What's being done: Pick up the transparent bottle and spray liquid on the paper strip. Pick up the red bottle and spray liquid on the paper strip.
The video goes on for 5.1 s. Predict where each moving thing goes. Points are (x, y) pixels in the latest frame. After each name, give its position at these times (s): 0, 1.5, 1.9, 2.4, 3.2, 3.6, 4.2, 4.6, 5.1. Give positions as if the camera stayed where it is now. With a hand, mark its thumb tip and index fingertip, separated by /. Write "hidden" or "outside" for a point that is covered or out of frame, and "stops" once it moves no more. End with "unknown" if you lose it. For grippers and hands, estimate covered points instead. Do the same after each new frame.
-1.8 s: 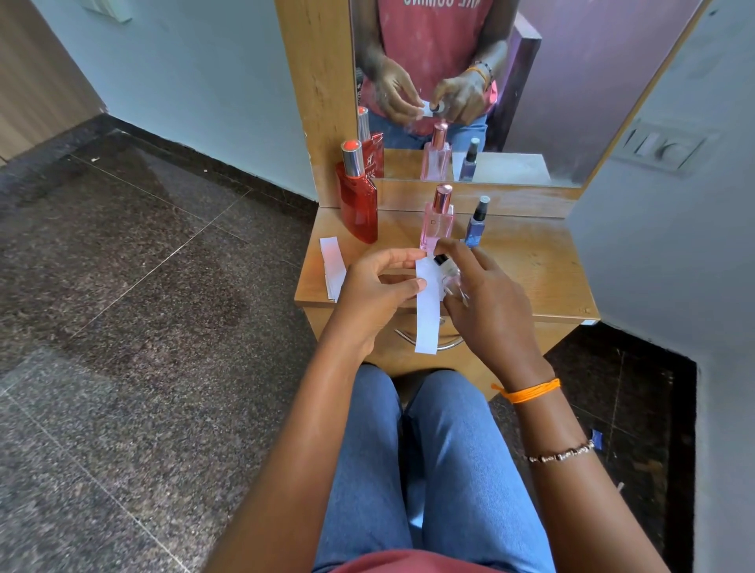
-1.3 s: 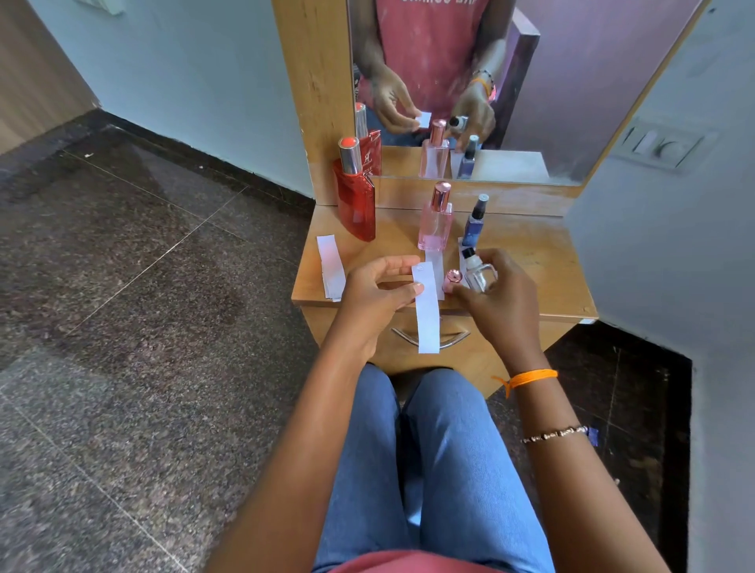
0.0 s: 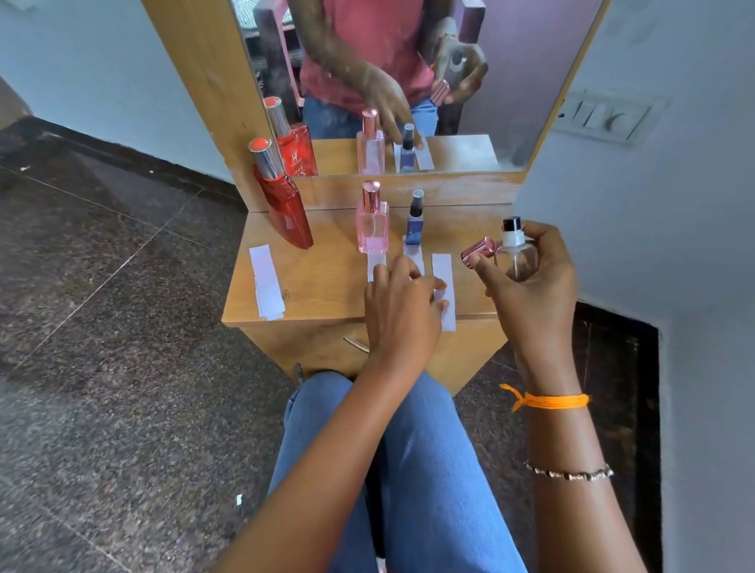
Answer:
transparent glass perfume bottle: (516, 256) (421, 293) (434, 292) (431, 305) (473, 248) (452, 217) (442, 221) stops
rose-gold bottle cap: (478, 252) (384, 247) (424, 262) (437, 257) (492, 210) (465, 181) (450, 190) stops
white paper strip: (444, 291) (441, 273) stops
left hand: (442, 293)/(442, 276) (381, 232)/(392, 237) (398, 252)/(423, 256) (437, 309)/(448, 280) (449, 311)/(439, 284) (460, 315)/(442, 278) (449, 311)/(442, 270) (280, 307)/(263, 270) (258, 333)/(255, 284)
right hand: (469, 251)/(504, 233) (388, 308)/(417, 252) (403, 292)/(414, 234) (438, 261)/(438, 235) (463, 249)/(472, 219) (445, 215)/(451, 188) (439, 226)/(457, 189) (329, 288)/(320, 274) (278, 278)/(283, 264)

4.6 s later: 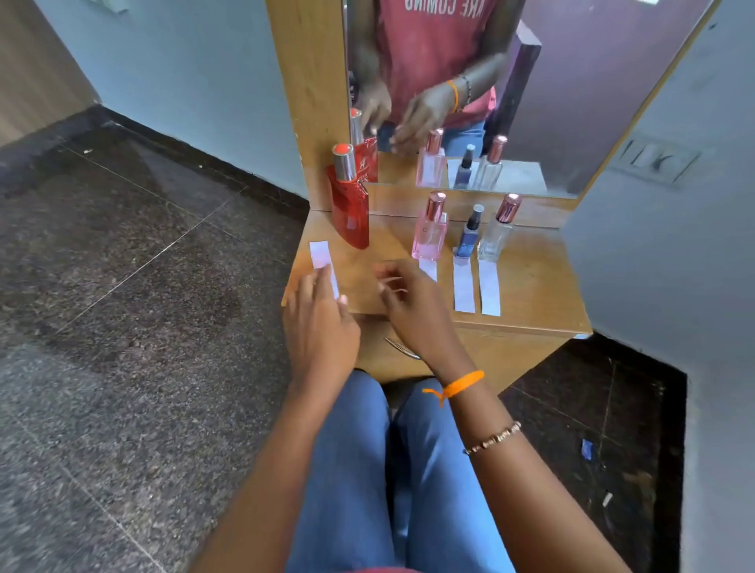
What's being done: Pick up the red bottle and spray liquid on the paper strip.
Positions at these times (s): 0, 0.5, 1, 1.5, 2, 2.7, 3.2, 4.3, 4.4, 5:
white paper strip: (323, 265) (325, 272) (316, 269) (322, 262) (371, 292) (385, 289) stops
red perfume bottle: (350, 210) (350, 210) (350, 210) (350, 210) (350, 210) (355, 209) (371, 271) (419, 325) (426, 327) (432, 319)
silver cap with red top: (343, 161) (343, 161) (343, 161) (343, 161) (343, 161) (352, 169) (376, 203) (522, 270) (528, 281) (523, 291)
left hand: (338, 298)/(325, 262) (312, 320)/(315, 275) (316, 316)/(312, 275) (312, 327)/(313, 275) (331, 310)/(353, 263) (323, 261)/(335, 228) (384, 253)/(368, 230) (430, 318)/(427, 290) (439, 320)/(432, 291) (438, 297)/(434, 276)
right hand: (385, 286)/(378, 272) (336, 272)/(341, 260) (327, 269)/(333, 266) (345, 263)/(343, 266) (396, 285)/(399, 274) (363, 221)/(363, 189) (406, 240)/(411, 189) (519, 271)/(539, 234) (524, 280)/(547, 243) (430, 323)/(452, 250)

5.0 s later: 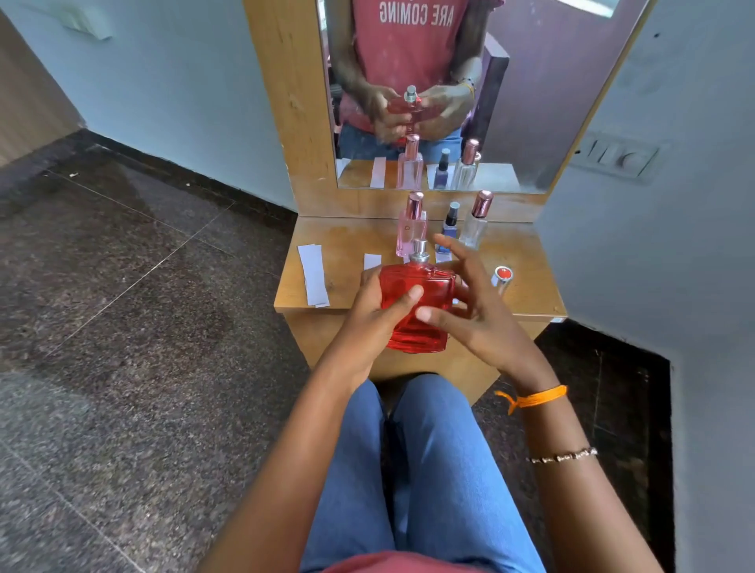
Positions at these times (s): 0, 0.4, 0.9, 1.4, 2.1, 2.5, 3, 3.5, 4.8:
white paper strip: (372, 262) (372, 262) (383, 278) (384, 279) (384, 294) (383, 294) (375, 271) stops
red perfume bottle: (416, 307) (432, 316) (438, 312) (432, 326) (421, 286) (425, 287) (425, 301) (422, 300) (427, 305)
silver cap with red top: (501, 280) (501, 280) (501, 280) (501, 280) (501, 280) (501, 280) (501, 280) (501, 280) (459, 239)
left hand: (420, 286)/(416, 268) (377, 255)/(356, 231) (370, 265)/(363, 246) (386, 266)/(383, 260) (394, 276)/(396, 246) (392, 279)/(394, 251) (379, 264)/(375, 243) (380, 252)/(373, 229) (428, 311)/(424, 278)
right hand: (414, 309)/(430, 241) (422, 313)/(435, 245) (431, 300)/(445, 238) (416, 309)/(427, 251) (418, 287)/(408, 238) (419, 296)/(417, 240) (409, 302)/(414, 246) (404, 300)/(412, 245) (454, 245)/(459, 219)

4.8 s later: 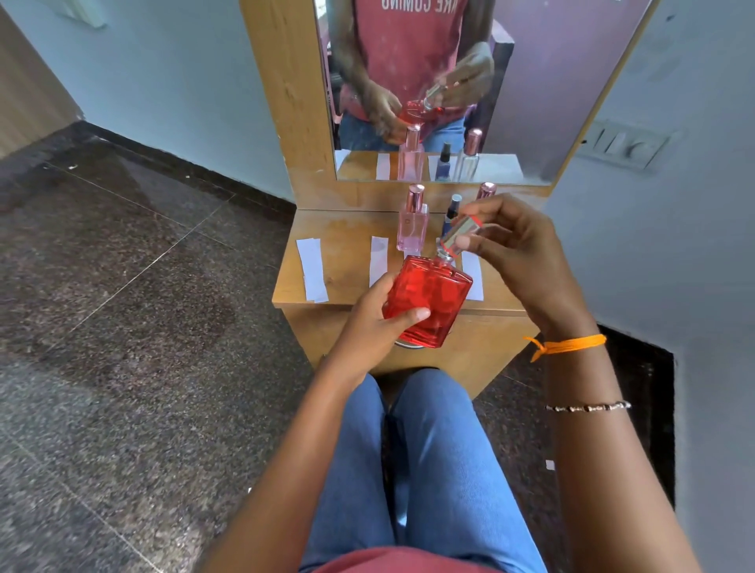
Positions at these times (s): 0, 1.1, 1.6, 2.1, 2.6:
red perfume bottle: (427, 301) (417, 304) (406, 289) (384, 210) (370, 217)
silver cap with red top: (460, 233) (435, 243) (422, 222) (399, 149) (370, 169)
left hand: (429, 307)/(425, 274) (416, 310)/(414, 276) (401, 289)/(395, 259) (376, 297)/(380, 273) (368, 299)/(374, 275)
right hand: (455, 239)/(460, 212) (435, 255)/(427, 217) (407, 275)/(405, 258) (379, 193)/(401, 180) (363, 198)/(385, 190)

